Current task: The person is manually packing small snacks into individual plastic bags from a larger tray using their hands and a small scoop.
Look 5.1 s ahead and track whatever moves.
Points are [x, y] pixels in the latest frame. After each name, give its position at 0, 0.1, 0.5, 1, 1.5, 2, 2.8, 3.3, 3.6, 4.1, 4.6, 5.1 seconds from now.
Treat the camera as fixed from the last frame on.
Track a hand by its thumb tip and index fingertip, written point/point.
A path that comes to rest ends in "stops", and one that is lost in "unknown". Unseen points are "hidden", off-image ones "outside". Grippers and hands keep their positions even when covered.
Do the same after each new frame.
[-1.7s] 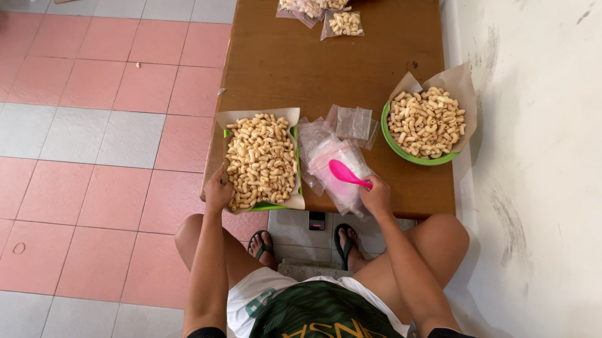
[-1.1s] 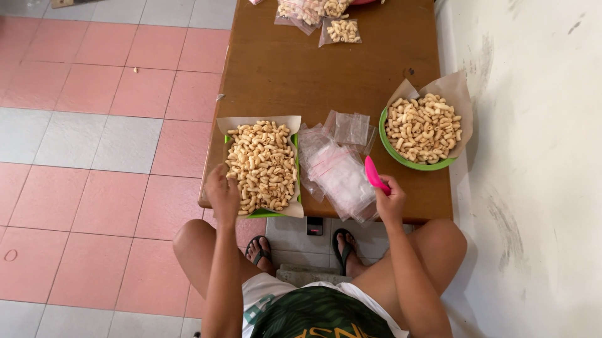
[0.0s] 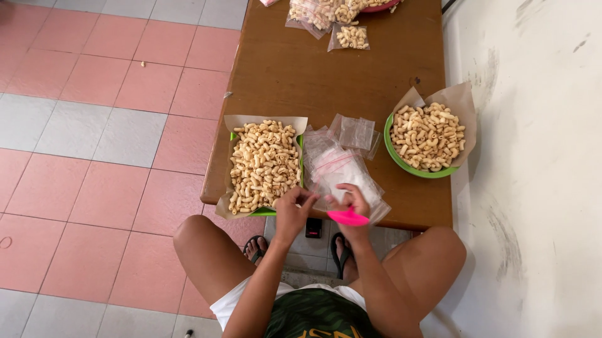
pink plastic scoop: [348, 218] [332, 217] [337, 225] [384, 206] [401, 199] [421, 209] [441, 210] [445, 201] [447, 190] [448, 200] [371, 161] [384, 125]
clear zip bag with red seal: [322, 191] [316, 195] [319, 206] [315, 185] [329, 192] [341, 184] [373, 177] [376, 165] [376, 159] [395, 166] [321, 141] [308, 136]
left hand: [319, 197]/[313, 197] [320, 204]/[315, 204] [312, 212]/[313, 212] [302, 189]/[297, 181] [302, 193]/[298, 176] [308, 266]/[310, 248] [247, 213]/[250, 194] [279, 237]/[284, 219] [299, 245]/[306, 230] [305, 245]/[304, 232] [300, 195]/[305, 195] [291, 141]/[287, 133]
right hand: [325, 198]/[335, 189] [315, 198]/[323, 191] [320, 204]/[318, 201] [342, 191]/[333, 192] [350, 186]/[343, 189] [367, 183]/[361, 182] [397, 185]/[391, 181] [398, 176]/[396, 174] [398, 162]/[396, 162] [417, 174]/[415, 176] [341, 141]/[333, 137] [332, 131]/[329, 131]

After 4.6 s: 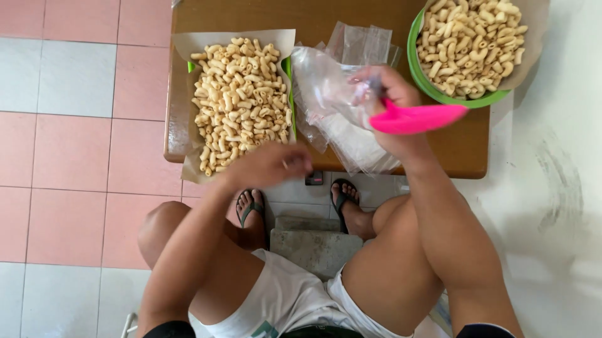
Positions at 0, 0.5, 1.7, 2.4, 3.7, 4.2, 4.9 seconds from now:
pink plastic scoop: [414, 118] [439, 55] [353, 90] [342, 70] [270, 85] [282, 31] [297, 51]
clear zip bag with red seal: [334, 86] [313, 78] [306, 116] [306, 114] [205, 73] [196, 72] [219, 62]
left hand: [304, 167]/[311, 165] [287, 89]/[280, 75] [340, 139]/[329, 82] [329, 124]/[311, 79] [171, 40]/[170, 44] [187, 38]/[154, 32] [234, 53]/[198, 28]
right hand: [366, 87]/[354, 79] [352, 69]/[346, 68] [335, 105]/[331, 111] [327, 112]/[332, 112] [270, 116]/[271, 117] [312, 52]/[307, 47] [326, 67]/[316, 50]

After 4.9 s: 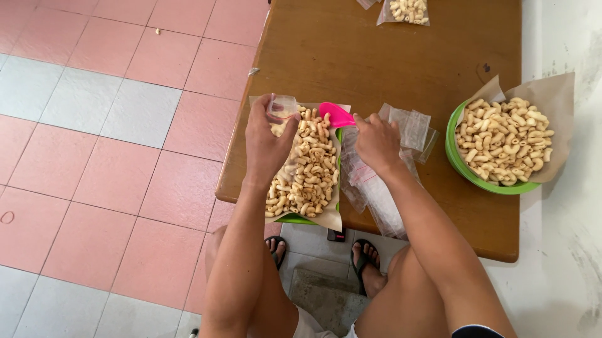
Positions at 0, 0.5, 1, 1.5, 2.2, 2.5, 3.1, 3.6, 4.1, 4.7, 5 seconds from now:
pink plastic scoop: [339, 116] [337, 128] [338, 129] [333, 120] [339, 126] [333, 138] [349, 129] [341, 106] [349, 145] [336, 148] [340, 142]
clear zip bag with red seal: [284, 122] [290, 123] [296, 128] [304, 135] [287, 133] [285, 133] [291, 139] [304, 145] [291, 137] [292, 135] [290, 140]
left hand: [298, 117]/[274, 95] [304, 127]/[282, 102] [309, 136]/[288, 108] [319, 148]/[299, 115] [291, 112]/[268, 95] [290, 116]/[265, 98] [304, 129]/[280, 106] [320, 141]/[297, 114] [297, 119]/[274, 98] [299, 120]/[275, 100] [302, 124]/[277, 104]
right hand: [362, 132]/[355, 118] [362, 134]/[351, 132] [368, 136]/[357, 135] [369, 137]/[359, 124] [364, 140]/[355, 133] [355, 148]/[347, 143] [378, 143]/[369, 134] [375, 132]/[368, 116] [370, 150]/[370, 153] [357, 154]/[352, 155] [366, 150]/[358, 146]

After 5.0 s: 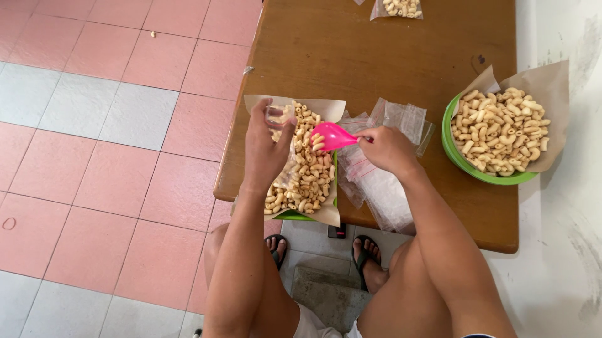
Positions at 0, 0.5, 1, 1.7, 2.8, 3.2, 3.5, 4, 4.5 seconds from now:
pink plastic scoop: [335, 137] [325, 110] [340, 122] [334, 137] [325, 147] [324, 154] [323, 148] [324, 129] [317, 119]
clear zip bag with red seal: [285, 136] [297, 146] [286, 128] [281, 129] [277, 130] [268, 145] [264, 151] [274, 155] [284, 155]
left hand: [295, 120]/[271, 101] [314, 140]/[289, 113] [286, 112]/[271, 94] [271, 111]/[257, 95] [269, 109]/[249, 94] [261, 123]/[240, 110] [270, 133]/[248, 119] [290, 156]/[265, 133] [299, 153]/[276, 127]
right hand: [361, 144]/[353, 141] [361, 130]/[353, 117] [369, 135]/[361, 125] [358, 145]/[349, 141] [352, 165]/[343, 156] [352, 162]/[341, 159] [354, 157]/[340, 153] [361, 147]/[348, 138] [358, 146]/[346, 133]

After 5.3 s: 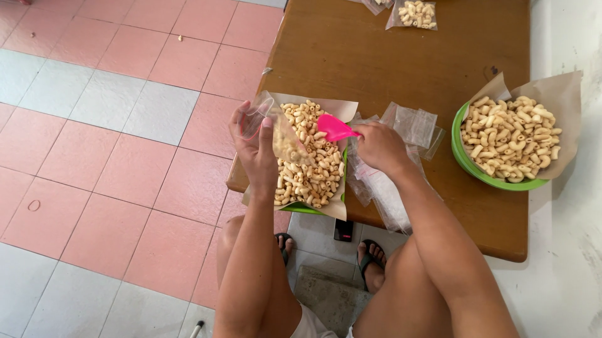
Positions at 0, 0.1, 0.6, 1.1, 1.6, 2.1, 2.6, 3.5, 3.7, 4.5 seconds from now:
pink plastic scoop: [336, 129] [336, 138] [335, 137] [334, 143] [332, 149] [346, 114] [351, 107] [338, 116] [339, 117] [339, 108]
clear zip bag with red seal: [280, 131] [280, 132] [284, 135] [289, 134] [289, 135] [297, 144] [302, 144] [289, 131] [287, 130] [297, 143]
left hand: [267, 122]/[245, 107] [266, 123]/[245, 107] [270, 123]/[249, 108] [276, 121]/[255, 107] [276, 121]/[254, 107] [314, 141]/[291, 121] [313, 135]/[301, 117] [295, 124]/[275, 107] [295, 124]/[275, 108] [312, 146]/[290, 125]
right hand: [360, 138]/[350, 133] [364, 142]/[353, 139] [358, 146]/[349, 142] [357, 153]/[348, 153] [358, 153]/[350, 152] [379, 139]/[368, 126] [385, 137]/[376, 122] [358, 128]/[351, 123] [364, 125]/[356, 123] [373, 128]/[365, 118]

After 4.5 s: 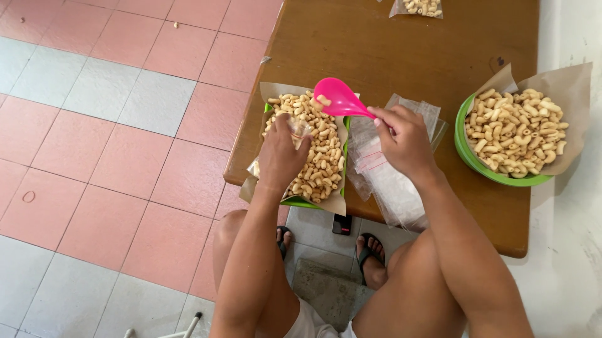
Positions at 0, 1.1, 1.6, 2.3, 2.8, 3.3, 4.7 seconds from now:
pink plastic scoop: [340, 100] [336, 120] [339, 122] [331, 108] [356, 92] [342, 103] [345, 113]
clear zip bag with red seal: [296, 136] [284, 123] [283, 123] [305, 137] [297, 124] [278, 119] [296, 129]
left hand: [312, 140]/[289, 117] [290, 112]/[267, 94] [293, 115]/[269, 98] [321, 138]/[298, 110] [308, 120]/[290, 100] [294, 116]/[264, 100] [311, 133]/[287, 106]
right hand: [375, 121]/[367, 111] [357, 131]/[351, 127] [369, 131]/[360, 128] [370, 128]/[360, 118] [385, 119]/[380, 104] [360, 124]/[357, 113] [376, 127]/[368, 122]

